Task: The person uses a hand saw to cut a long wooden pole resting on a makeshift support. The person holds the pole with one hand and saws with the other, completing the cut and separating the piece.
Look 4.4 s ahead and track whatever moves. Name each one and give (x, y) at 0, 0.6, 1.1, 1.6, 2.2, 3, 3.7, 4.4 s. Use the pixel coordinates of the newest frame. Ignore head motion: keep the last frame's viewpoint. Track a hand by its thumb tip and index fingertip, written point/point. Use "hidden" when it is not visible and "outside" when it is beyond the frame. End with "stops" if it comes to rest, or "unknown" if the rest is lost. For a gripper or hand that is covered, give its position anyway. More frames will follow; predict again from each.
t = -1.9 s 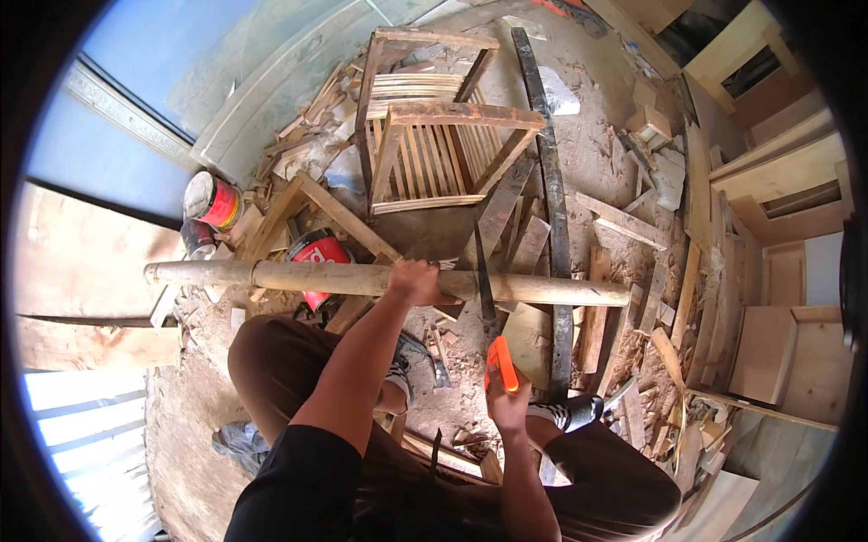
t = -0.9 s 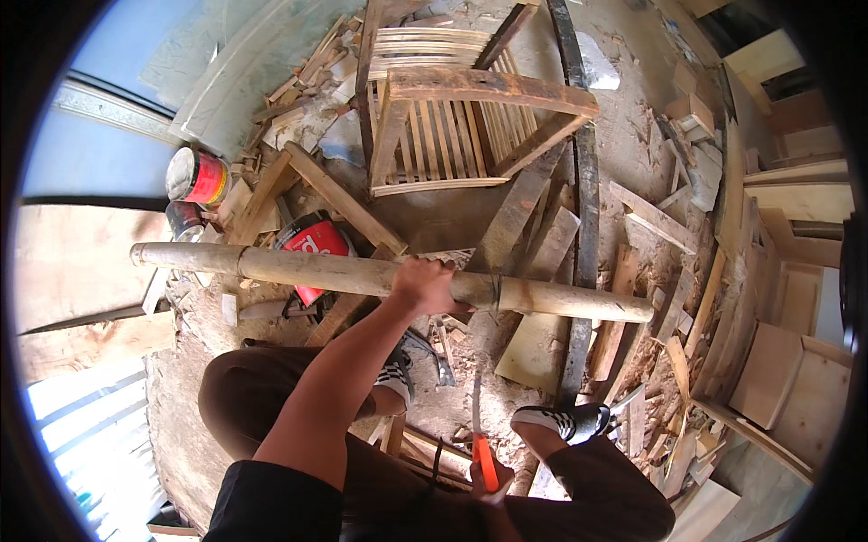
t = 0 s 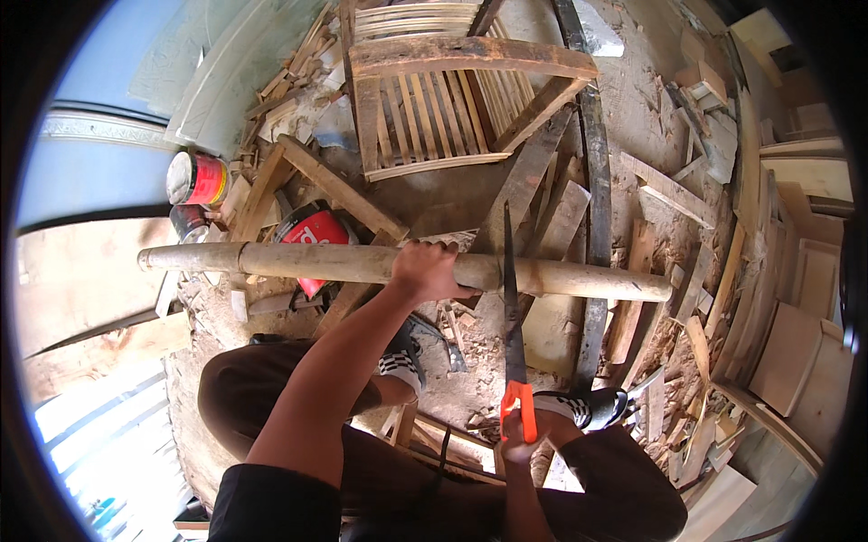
long bamboo pole: (399, 266) (399, 256) (396, 255) (400, 253) (395, 255) (398, 255) (398, 251) (399, 246)
hand saw with orange handle: (514, 346) (511, 340) (514, 389) (513, 353) (511, 308) (514, 387) (515, 325) (521, 359)
left hand: (474, 298)/(443, 252) (476, 291)/(446, 244) (477, 291)/(448, 243) (477, 286)/(449, 238) (477, 287)/(449, 241) (477, 290)/(447, 239) (477, 283)/(447, 237) (477, 272)/(455, 227)
right hand: (509, 412)/(505, 421) (505, 399)/(503, 409) (510, 451)/(507, 458) (522, 418)/(513, 414) (506, 376)/(515, 362) (507, 446)/(505, 442) (534, 387)/(518, 396) (537, 431)/(522, 440)

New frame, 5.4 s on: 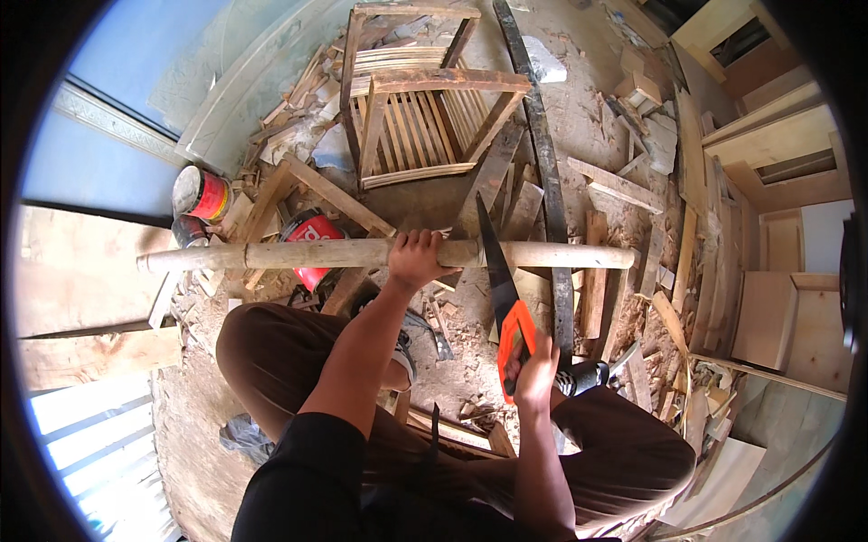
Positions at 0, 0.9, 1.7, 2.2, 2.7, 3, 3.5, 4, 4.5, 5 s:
hand saw with orange handle: (505, 298) (504, 298) (509, 355) (543, 309) (506, 330) (503, 332) (496, 333) (493, 334) (491, 333) (486, 327)
right hand: (513, 352)/(514, 349) (512, 358)/(515, 355) (529, 401)/(518, 410) (561, 360)/(543, 385) (504, 397)/(505, 402) (498, 391)/(498, 399) (491, 387)/(493, 397) (490, 390)/(490, 400) (490, 386)/(486, 401) (479, 380)/(479, 396)

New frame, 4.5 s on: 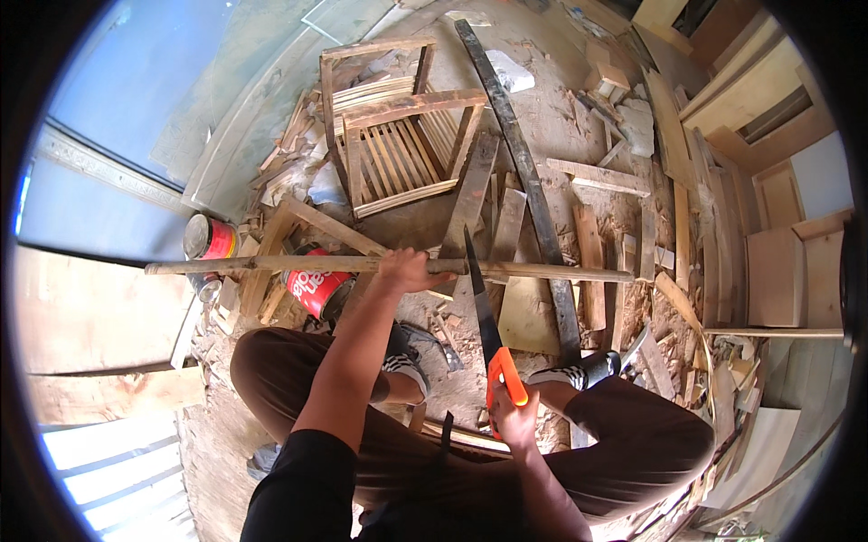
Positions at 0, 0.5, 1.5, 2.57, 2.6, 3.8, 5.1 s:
hand saw with orange handle: (490, 333) (484, 328) (488, 357) (482, 322) (482, 307) (482, 322) (489, 357)
right hand: (495, 385)/(494, 399) (484, 380)/(486, 395) (487, 404)/(488, 420) (484, 380)/(482, 392) (482, 369)/(481, 381) (484, 374)/(484, 387) (488, 419)/(489, 430)

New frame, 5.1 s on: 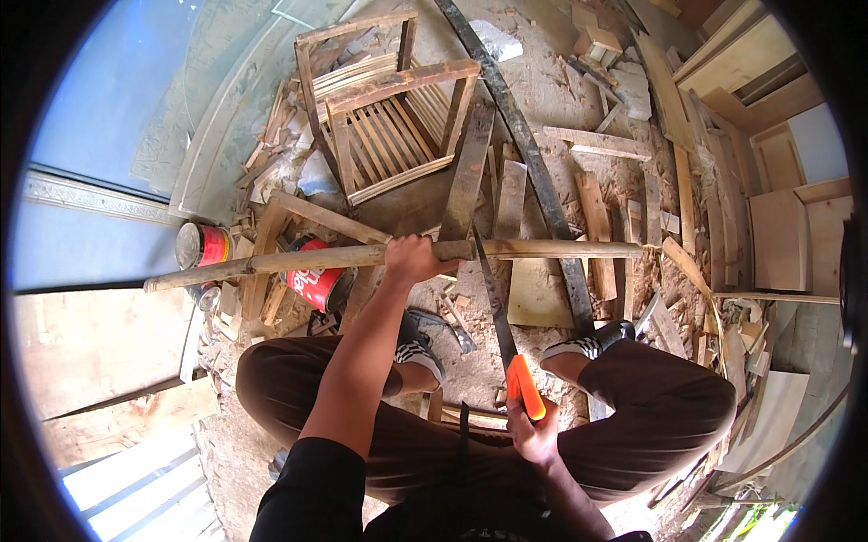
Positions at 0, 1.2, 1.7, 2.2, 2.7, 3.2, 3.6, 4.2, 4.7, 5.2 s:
hand saw with orange handle: (505, 339) (499, 293) (501, 301) (503, 302) (511, 315) (507, 322) (515, 360) (506, 331) stops
right hand: (509, 404)/(510, 414) (508, 352)/(508, 367) (505, 362)/(510, 376) (507, 364)/(511, 378) (518, 370)/(521, 385) (515, 381)/(514, 390) (519, 407)/(518, 410) (507, 389)/(507, 397) stops

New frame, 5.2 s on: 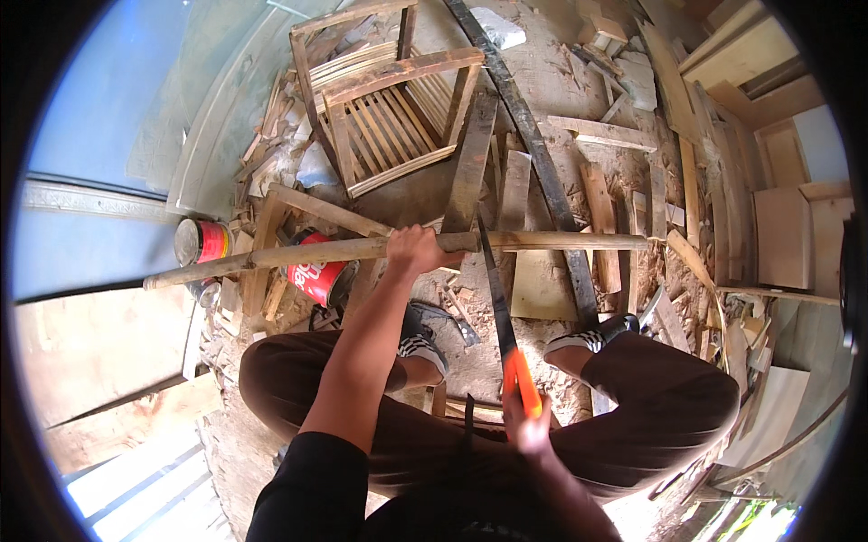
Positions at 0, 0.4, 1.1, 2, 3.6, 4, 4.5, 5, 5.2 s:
hand saw with orange handle: (503, 328) (511, 354) (522, 309) (496, 291) (519, 364) (496, 300) (503, 302) (505, 311) (511, 341)
right hand: (505, 383)/(507, 399) (506, 399)/(506, 414) (549, 368)/(537, 331) (519, 344)/(506, 320) (548, 418)/(529, 384) (521, 356)/(515, 341) (529, 354)/(518, 335) (528, 370)/(520, 345) (541, 398)/(526, 371)

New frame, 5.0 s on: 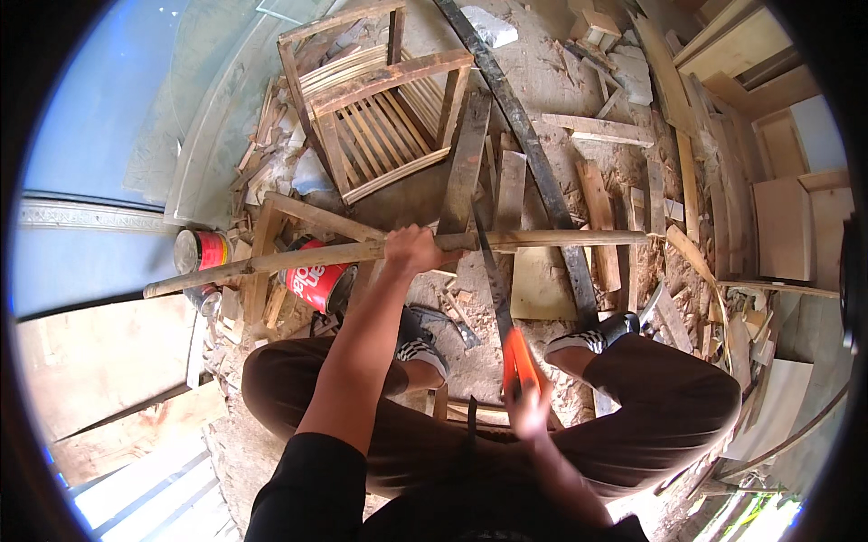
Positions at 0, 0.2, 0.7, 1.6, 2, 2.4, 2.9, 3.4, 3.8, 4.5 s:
hand saw with orange handle: (505, 314) (511, 344) (512, 343) (520, 370) (514, 351) (497, 292) (500, 301) (501, 309) (519, 313) (507, 318)
right hand: (528, 373)/(520, 348) (541, 401)/(527, 374) (539, 401)/(527, 368) (551, 437)/(536, 396) (540, 402)/(527, 374) (525, 343)/(510, 339) (526, 360)/(512, 345) (532, 355)/(512, 340) (547, 373)/(529, 349) (536, 370)/(517, 355)

